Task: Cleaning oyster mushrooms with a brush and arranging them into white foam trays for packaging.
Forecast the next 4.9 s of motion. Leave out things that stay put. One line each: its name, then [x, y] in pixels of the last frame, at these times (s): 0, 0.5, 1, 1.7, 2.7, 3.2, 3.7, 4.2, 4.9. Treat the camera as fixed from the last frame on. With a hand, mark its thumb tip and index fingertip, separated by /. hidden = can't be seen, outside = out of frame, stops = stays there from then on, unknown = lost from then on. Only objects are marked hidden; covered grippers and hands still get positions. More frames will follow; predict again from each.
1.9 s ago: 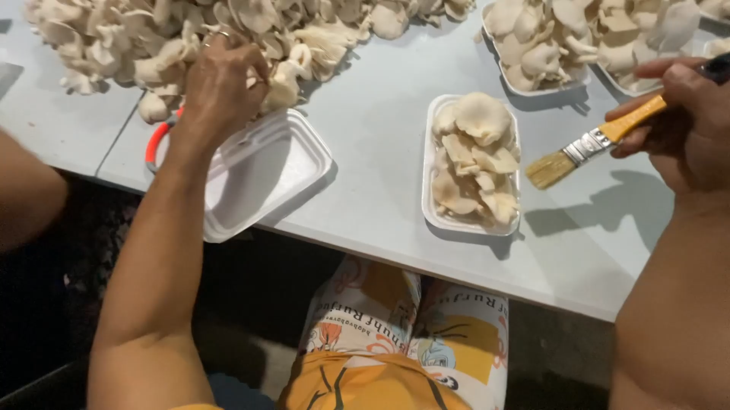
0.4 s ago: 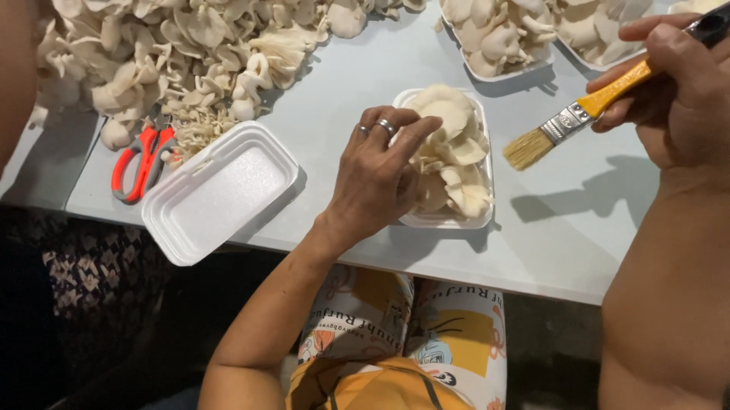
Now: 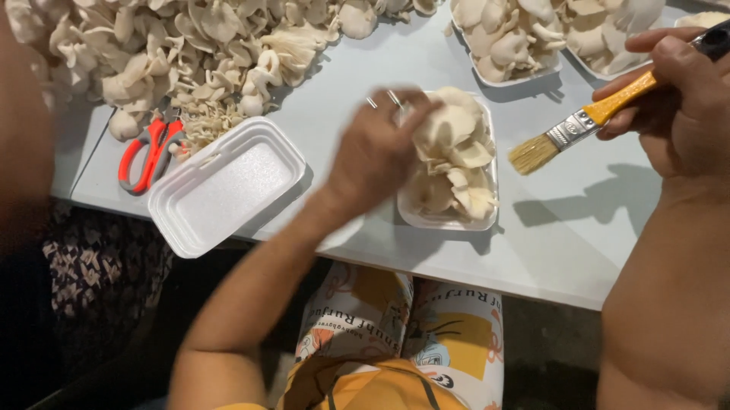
yellow-handled brush: [600, 110] [595, 108] [591, 106] [586, 103] [596, 107] [597, 107] [595, 110] [595, 111] [601, 107]
fan-shaped oyster mushroom cluster: [297, 46] [297, 46] [297, 46] [297, 46] [297, 46] [297, 46] [297, 46] [297, 46] [317, 51]
left hand: [420, 122]/[437, 99] [351, 25]/[369, 9] [360, 11]/[364, 1] outside [419, 206]/[425, 205] [438, 191]/[433, 183] [391, 197]/[388, 175] [264, 24]/[266, 34] [293, 47]/[307, 51]
right hand: [660, 47]/[630, 48] [645, 47]/[619, 51] [639, 44]/[610, 50] [629, 47]/[605, 54] [643, 50]/[616, 54] [647, 49]/[620, 52] [644, 49]/[619, 51] [645, 54]/[621, 55] [656, 46]/[628, 48]

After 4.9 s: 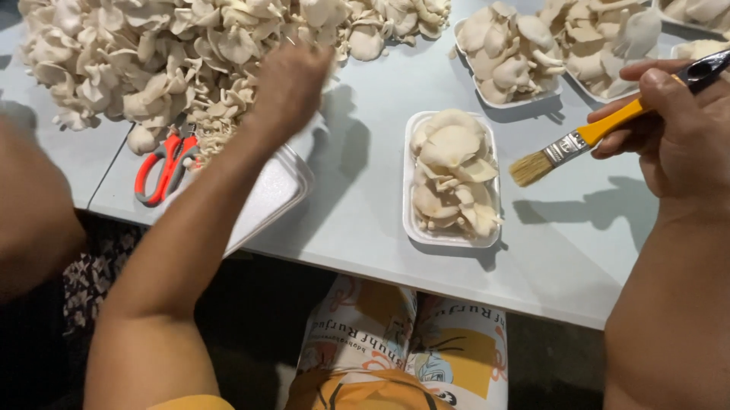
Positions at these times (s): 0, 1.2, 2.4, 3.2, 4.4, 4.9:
yellow-handled brush: [599, 129] [595, 127] [576, 140] [595, 136] [620, 127] [624, 126]
fan-shaped oyster mushroom cluster: [324, 71] [493, 133] hidden hidden [459, 147] [459, 147]
left hand: [301, 66]/[314, 70] [474, 162]/[482, 135] [496, 209]/[494, 159] [493, 197]/[498, 137] [324, 11]/outside [458, 118]/[479, 118]
right hand: [651, 73]/[624, 74] [637, 77]/[615, 79] [604, 85]/[584, 90] [639, 78]/[615, 83] [673, 70]/[648, 75] [673, 72]/[647, 74]

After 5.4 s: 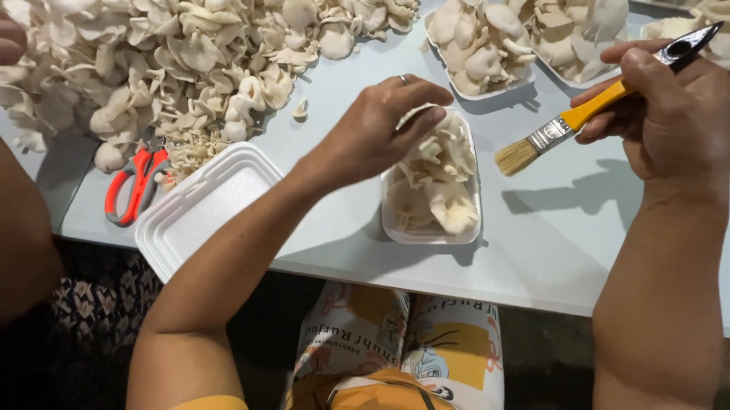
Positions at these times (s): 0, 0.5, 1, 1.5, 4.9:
yellow-handled brush: [585, 113] [552, 180] [541, 165] stops
fan-shaped oyster mushroom cluster: [440, 146] [440, 146] [440, 146] [425, 134] hidden
left hand: [441, 113]/[450, 101] [390, 188]/[377, 146] [370, 212]/[371, 180] [378, 224]/[381, 213] unknown
right hand: [631, 53]/[606, 58] [515, 140]/[537, 112] [492, 241]/[489, 229] [469, 234]/[471, 219] unknown

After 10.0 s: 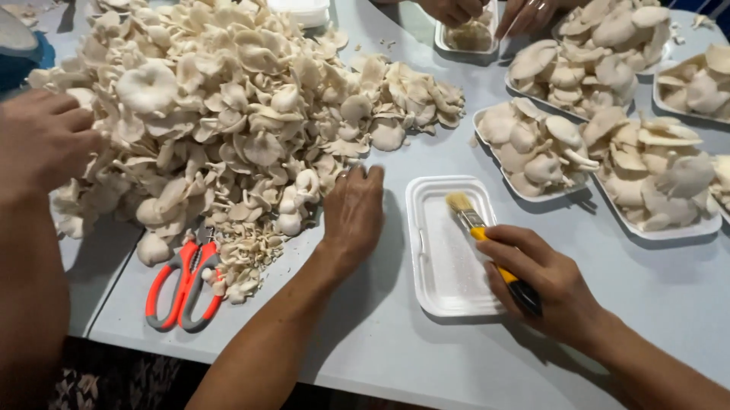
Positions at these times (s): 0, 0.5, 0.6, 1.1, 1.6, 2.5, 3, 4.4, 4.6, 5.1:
yellow-handled brush: [490, 251] [495, 298] [486, 306] [509, 306] [550, 276] [530, 273] [529, 277] [505, 291] [509, 276] [511, 276]
handful of small oyster mushrooms: hidden hidden hidden hidden hidden [319, 182] [419, 262] stops
left hand: [367, 189]/[375, 179] [447, 219]/[439, 217] [443, 221]/[438, 216] [331, 185]/[336, 180] [78, 150]/[71, 147] [266, 169]/[267, 169] [387, 201]/[395, 193] [341, 199]/[346, 183] [374, 181]/[369, 192] [434, 230]/[413, 223]
right hand: [492, 269]/[484, 246] [495, 315]/[481, 291] [487, 328]/[475, 303] [514, 328]/[500, 300] [545, 291]/[535, 266] [529, 288]/[517, 265] [526, 291]/[515, 268] [514, 314]/[498, 289] [515, 300]/[503, 275] [514, 295]/[501, 271]

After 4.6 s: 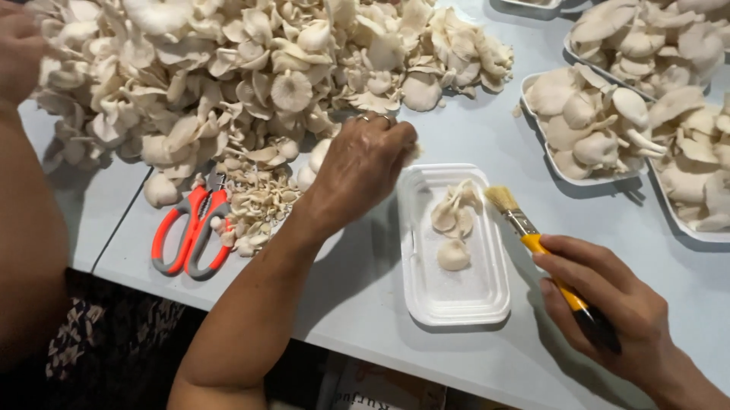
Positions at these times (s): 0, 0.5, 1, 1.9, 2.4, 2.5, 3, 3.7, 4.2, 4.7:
yellow-handled brush: [547, 264] [548, 264] [550, 266] [522, 292] [552, 278] [552, 278] [555, 280] [556, 283] [598, 270] [595, 267]
left hand: [407, 143]/[401, 155] [465, 204]/[441, 195] [462, 220]/[462, 213] [405, 146]/[403, 149] [452, 192]/[434, 191] [447, 203]/[427, 202] [472, 201]/[450, 200] [425, 208]/[441, 178] [462, 219]/[489, 215] [440, 167]/[440, 156]
right hand: [548, 290]/[540, 262] [546, 285]/[536, 258] [549, 286]/[539, 261] [532, 317]/[514, 293] [555, 300]/[544, 275] [556, 302]/[544, 278] [559, 302]/[548, 277] [556, 305]/[549, 276] [591, 290]/[586, 261] [591, 283]/[586, 255]

